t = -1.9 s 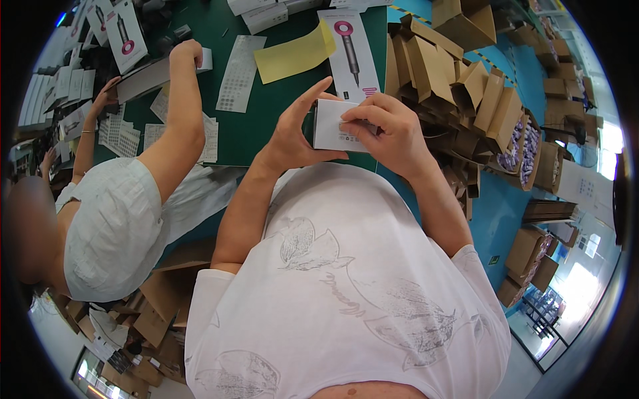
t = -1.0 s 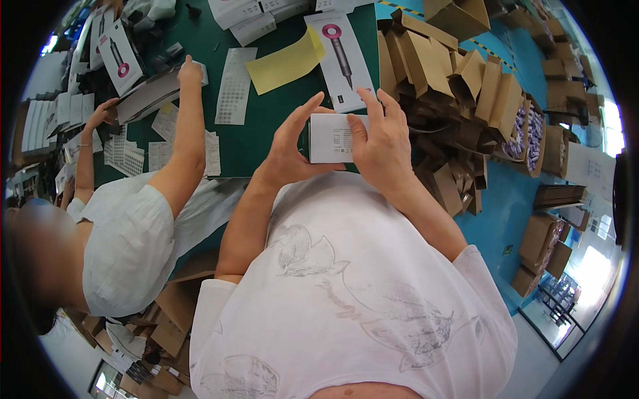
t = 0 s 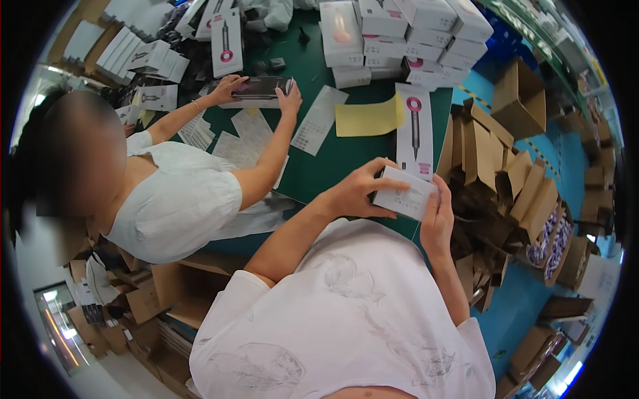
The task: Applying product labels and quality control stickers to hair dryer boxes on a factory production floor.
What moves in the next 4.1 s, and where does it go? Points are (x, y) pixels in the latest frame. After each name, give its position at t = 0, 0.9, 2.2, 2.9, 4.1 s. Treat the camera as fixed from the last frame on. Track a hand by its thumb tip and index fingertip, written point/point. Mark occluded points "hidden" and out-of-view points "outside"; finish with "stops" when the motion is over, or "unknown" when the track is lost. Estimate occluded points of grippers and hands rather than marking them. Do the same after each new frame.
white hair dryer box: (404, 194) (389, 190) (285, 43) (281, 49) (281, 49)
white hair dryer box: (414, 130) (414, 130) (415, 122) (420, 136) (383, 179)
left hand: (392, 216)/(409, 188) (330, 218)/(320, 161) (281, 57)/(289, 59) (360, 116)/(365, 121) (343, 170)/(345, 170)
right hand: (433, 193)/(436, 179) (408, 239)/(430, 197) (417, 163)/(437, 144) (415, 179)/(440, 158) (422, 213)/(435, 184)

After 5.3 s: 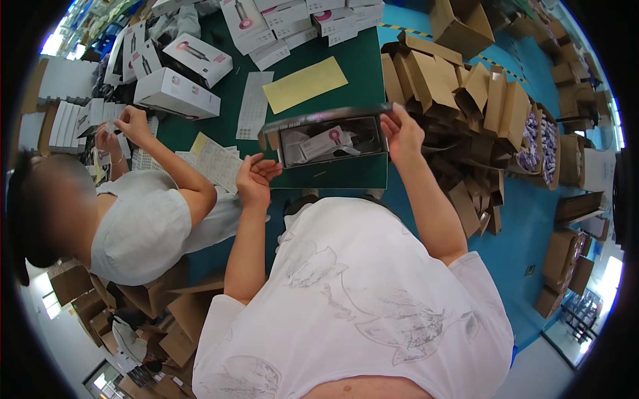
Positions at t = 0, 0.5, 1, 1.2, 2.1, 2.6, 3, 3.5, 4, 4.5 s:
white hair dryer box: (329, 138) (328, 126) (340, 131) (336, 128) (338, 125) (336, 128) (336, 134) (333, 124) stops
black nozzle attachment: (365, 138) (365, 138) hidden hidden hidden (281, 46) hidden hidden hidden hidden
left hand: (249, 158)/(264, 157) (288, 161)/(280, 148) (297, 157)/(290, 147) (287, 142)/(280, 136) (287, 144)/(282, 131) (295, 157)/(277, 137) (297, 165)/(292, 169) (288, 149)/(291, 140) (288, 143)/(286, 130) (287, 143)/(291, 136)
right hand: (396, 107)/(394, 109) (371, 76)/(382, 74) (326, 133)/(323, 122) (310, 128)/(310, 120) (308, 135)/(307, 122) (280, 40)/(280, 54) (161, 30)/(175, 40) (354, 101)/(348, 99) (332, 142)/(318, 132) (333, 122)/(327, 115)

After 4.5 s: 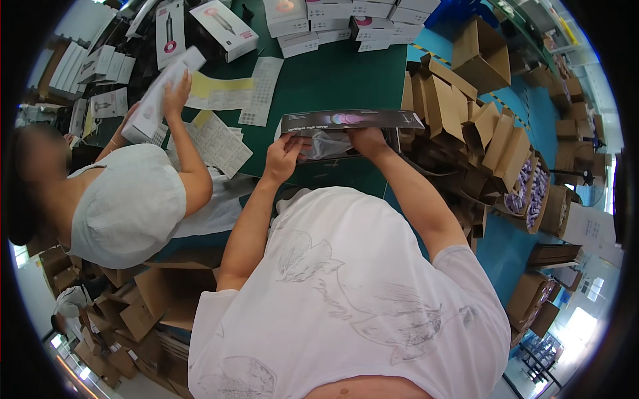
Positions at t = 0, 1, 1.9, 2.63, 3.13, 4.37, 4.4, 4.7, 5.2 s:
sheet of round QC stickers: (261, 92) (261, 92) (261, 92) (261, 92) (261, 92) (261, 92) (261, 92) (261, 92) (208, 100)
left hand: (300, 139)/(305, 132) (283, 170)/(285, 169) (256, 111)/(237, 106) (222, 61)/(219, 85) (262, 132)/(262, 141) (253, 97)/(239, 96) (251, 93)/(238, 93) (236, 67)/(216, 63) (246, 82)/(230, 78)
right hand: (348, 128)/(343, 119) (361, 156)/(359, 150) (395, 194)/(397, 189) (399, 190)/(400, 189) (395, 199)/(397, 198) (401, 193)/(402, 191) (401, 192)/(402, 191) (396, 195)/(398, 194) (397, 196)/(398, 196)

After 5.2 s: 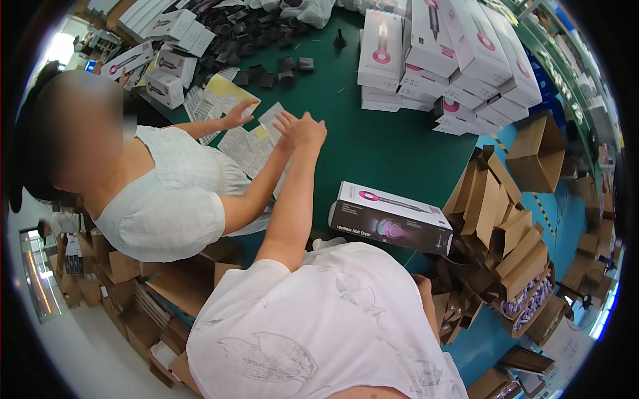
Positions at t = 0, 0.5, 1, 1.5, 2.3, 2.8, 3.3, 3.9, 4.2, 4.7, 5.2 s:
sheet of round QC stickers: (274, 122) (260, 140) (267, 155) (289, 152) (486, 311) (475, 299) (468, 304) (458, 292) (458, 282) (434, 242) (338, 148)
small round QC sticker: hidden hidden hidden hidden hidden hidden hidden (439, 270) (437, 267) (431, 258) (443, 264)
left hand: (317, 123)/(303, 111) (305, 150)/(286, 139) (294, 139)/(288, 137) (308, 147)/(307, 149) (410, 200)/(408, 186) (424, 235)/(425, 221) (420, 229)/(427, 218) (419, 266)/(429, 246) (420, 262)/(432, 240) (423, 227)/(428, 210) (338, 160)/(334, 155)
right hand: (408, 278)/(410, 277) (407, 286)/(408, 286) (408, 287)/(409, 288) (408, 286)/(408, 286) (436, 253)/(453, 232) (437, 266)/(454, 246) (430, 273)/(444, 266) (436, 278)/(447, 273) (436, 274)/(447, 272) (433, 265)/(436, 266) (443, 267)/(450, 268)

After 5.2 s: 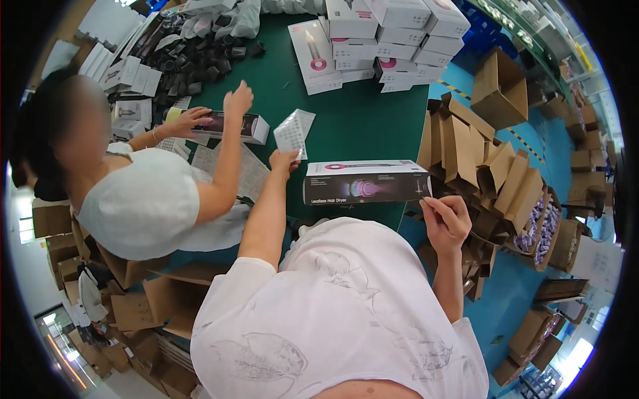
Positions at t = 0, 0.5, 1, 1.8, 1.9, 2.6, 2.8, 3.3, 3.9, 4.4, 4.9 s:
white hair dryer box: (366, 183) (366, 183) (366, 183) (364, 177) (364, 176) (363, 175) (361, 175) (358, 172) (360, 176) stops
left hand: (300, 148)/(296, 145) (295, 148)/(292, 151) (270, 153)/(271, 160) (334, 160)/(353, 169) (349, 166)/(359, 172) (377, 186)/(380, 172) (378, 184)/(383, 174) (368, 187)/(373, 170) (359, 188)/(369, 176) unknown
right hand: (425, 202)/(430, 199) (427, 200)/(432, 197) (431, 207)/(436, 204) (388, 194)/(394, 178) (385, 193)/(391, 175) (387, 202)/(393, 181) (385, 194)/(388, 175) (381, 187)/(379, 170) (381, 187)/(381, 185) (379, 180)/(378, 180) (381, 180)/(379, 178)

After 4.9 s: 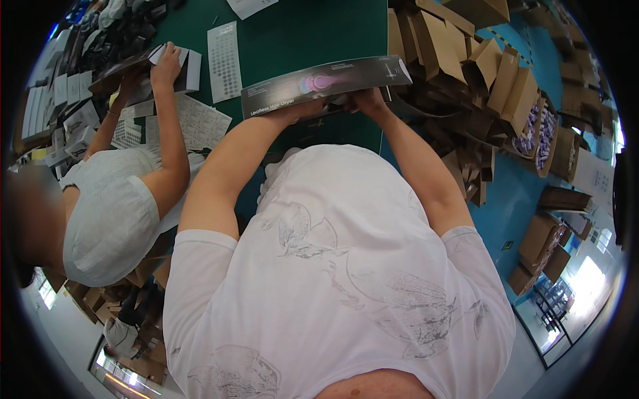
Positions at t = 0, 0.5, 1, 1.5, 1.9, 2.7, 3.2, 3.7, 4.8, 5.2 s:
white hair dryer box: (324, 90) (324, 90) (324, 90) (324, 90) (324, 90) (324, 90) (324, 90) (322, 90) (325, 96) (323, 104)
right hand: (348, 86)/(345, 85) (345, 95)/(340, 90) (338, 89)/(337, 91) (335, 94)/(337, 93) (333, 96)/(334, 90) (341, 91)/(343, 84) (343, 94)/(343, 86) (358, 94)/(358, 93) (391, 88)/(396, 72) (389, 105)/(394, 91)

